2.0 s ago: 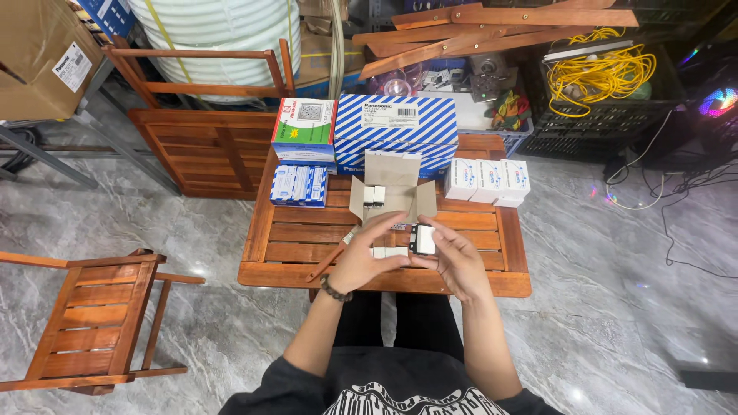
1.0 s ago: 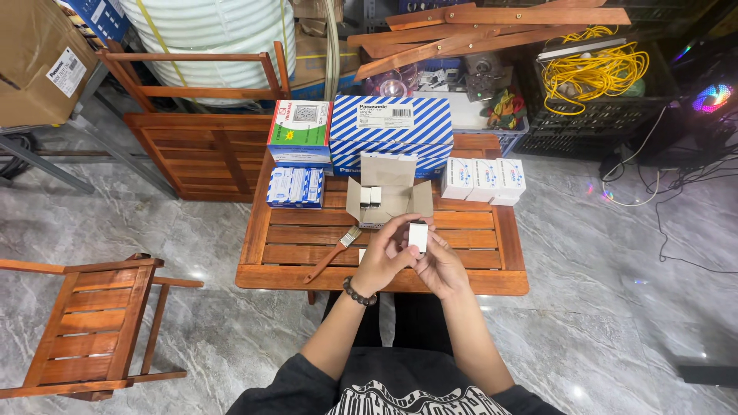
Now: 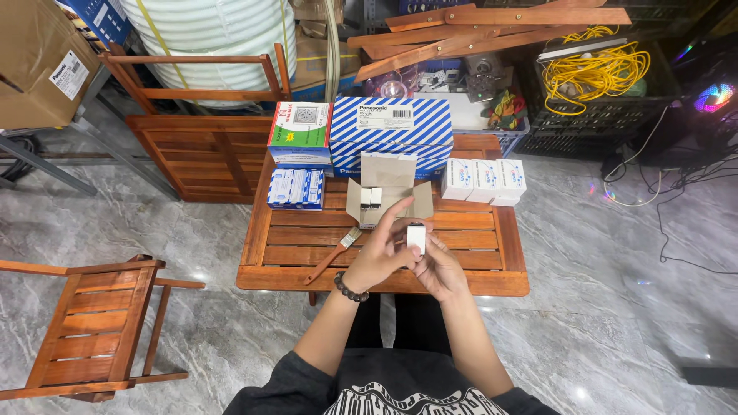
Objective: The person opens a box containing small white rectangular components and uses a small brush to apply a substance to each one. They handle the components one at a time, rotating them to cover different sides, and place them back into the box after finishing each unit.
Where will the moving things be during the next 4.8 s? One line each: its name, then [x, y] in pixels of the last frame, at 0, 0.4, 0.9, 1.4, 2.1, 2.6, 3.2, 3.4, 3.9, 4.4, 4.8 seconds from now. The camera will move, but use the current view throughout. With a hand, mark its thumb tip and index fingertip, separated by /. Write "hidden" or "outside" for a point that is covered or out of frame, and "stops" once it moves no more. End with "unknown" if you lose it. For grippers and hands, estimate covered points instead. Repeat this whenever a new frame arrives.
white and black switch module: [416, 239] [411, 241] [414, 240] [412, 236] [405, 229] [392, 192] [386, 195] stops
white and black switch module: [398, 254] [398, 254] [398, 254] [398, 254] [398, 254] [398, 254] [398, 254] [398, 254] [398, 254] [388, 251] [425, 241]
left hand: [422, 253]/[412, 197] [409, 229]/[406, 198] [418, 241]/[408, 193] [421, 251]/[405, 194] [400, 245]/[401, 210] [364, 228]/[347, 197] [355, 234]/[341, 206] [359, 237]/[347, 209] [367, 275]/[370, 237] [393, 267]/[392, 220] [353, 239]/[347, 226]
right hand: [424, 237]/[417, 234] [421, 238]/[413, 236] [423, 235]/[415, 232] [421, 235]/[414, 233] [411, 229]/[410, 218] [388, 191]/[397, 186] [384, 194]/[393, 192] [381, 195]/[393, 193] [404, 252]/[402, 241] [402, 244]/[386, 242] [438, 232]/[417, 229]

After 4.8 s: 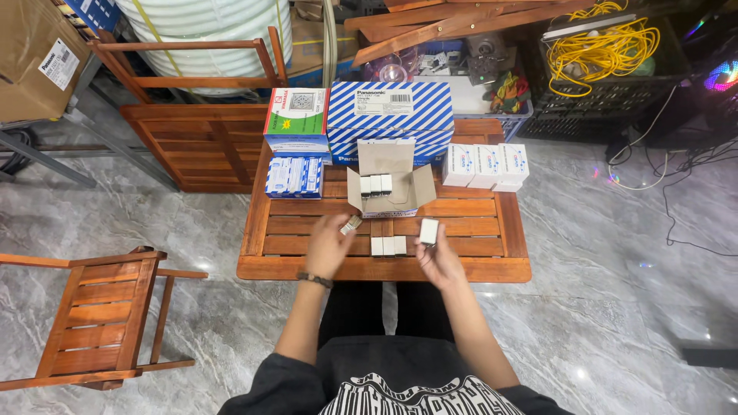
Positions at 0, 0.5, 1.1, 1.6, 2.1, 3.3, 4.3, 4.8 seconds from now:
small orange-handled paintbrush: [345, 232] [332, 242] [335, 269] [413, 275] [426, 280] [387, 270] [381, 290] [381, 291]
left hand: [355, 232]/[348, 218] [333, 246]/[324, 244] [358, 258]/[358, 247] [419, 245]/[411, 258] [418, 244]/[394, 278] [391, 234]/[399, 247] [398, 238]/[403, 247] [397, 241]/[403, 248]

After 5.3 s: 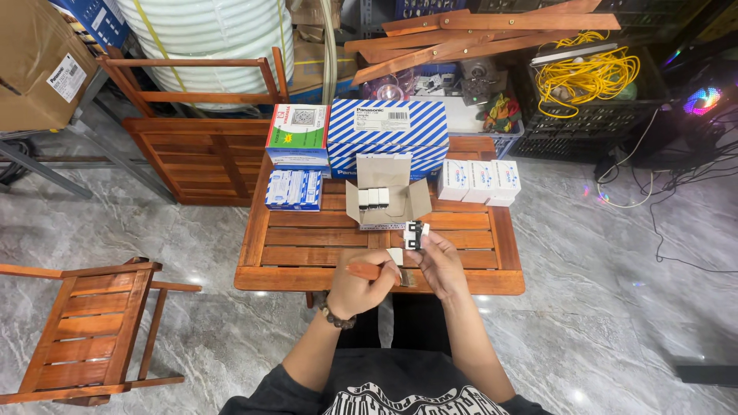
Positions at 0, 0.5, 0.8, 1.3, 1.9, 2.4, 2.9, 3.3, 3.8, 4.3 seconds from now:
small orange-handled paintbrush: [378, 274] [371, 256] [374, 260] [377, 259] [369, 256] [379, 269] [385, 267] [379, 273] [378, 277] [370, 260]
left hand: [393, 264]/[394, 264] [378, 242]/[388, 245] [381, 250]/[390, 260] [389, 254]/[393, 258] [376, 244]/[385, 248] [393, 258]/[395, 270] [396, 254]/[403, 254] [399, 265]/[401, 267] [399, 274]/[396, 276] [379, 241]/[385, 258]
right hand: [425, 236]/[414, 232] [423, 236]/[412, 230] [425, 235]/[415, 232] [425, 233]/[414, 235] [423, 236]/[411, 228] [429, 232]/[411, 235] [430, 232]/[415, 240] [434, 233]/[417, 240] [439, 231]/[419, 236] [429, 239]/[416, 237]

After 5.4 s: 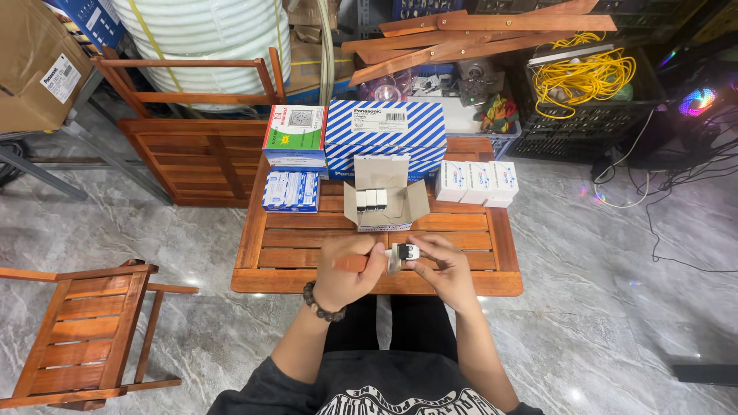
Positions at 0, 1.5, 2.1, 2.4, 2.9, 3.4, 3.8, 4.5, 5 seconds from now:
white and black switch module: [407, 251] [408, 246] [413, 245] [413, 246] [424, 242] [426, 245] [425, 245] [425, 235] [427, 230]
small orange-handled paintbrush: [368, 263] [355, 243] [354, 247] [366, 267] [374, 270] [384, 276] [378, 273] [390, 277] [389, 288]
left hand: [380, 243]/[370, 269] [357, 223]/[355, 255] [359, 227]/[354, 254] [384, 242]/[367, 268] [366, 265]/[388, 269] [405, 276]/[396, 275] [403, 265]/[392, 279] [408, 271]/[404, 264] [405, 276]/[404, 272]
right hand: [409, 263]/[411, 237] [409, 258]/[412, 234] [414, 258]/[420, 232] [413, 257]/[417, 233] [432, 245]/[431, 226] [438, 242]/[424, 232] [437, 243]/[424, 231] [437, 239]/[426, 234] [436, 237]/[425, 243]

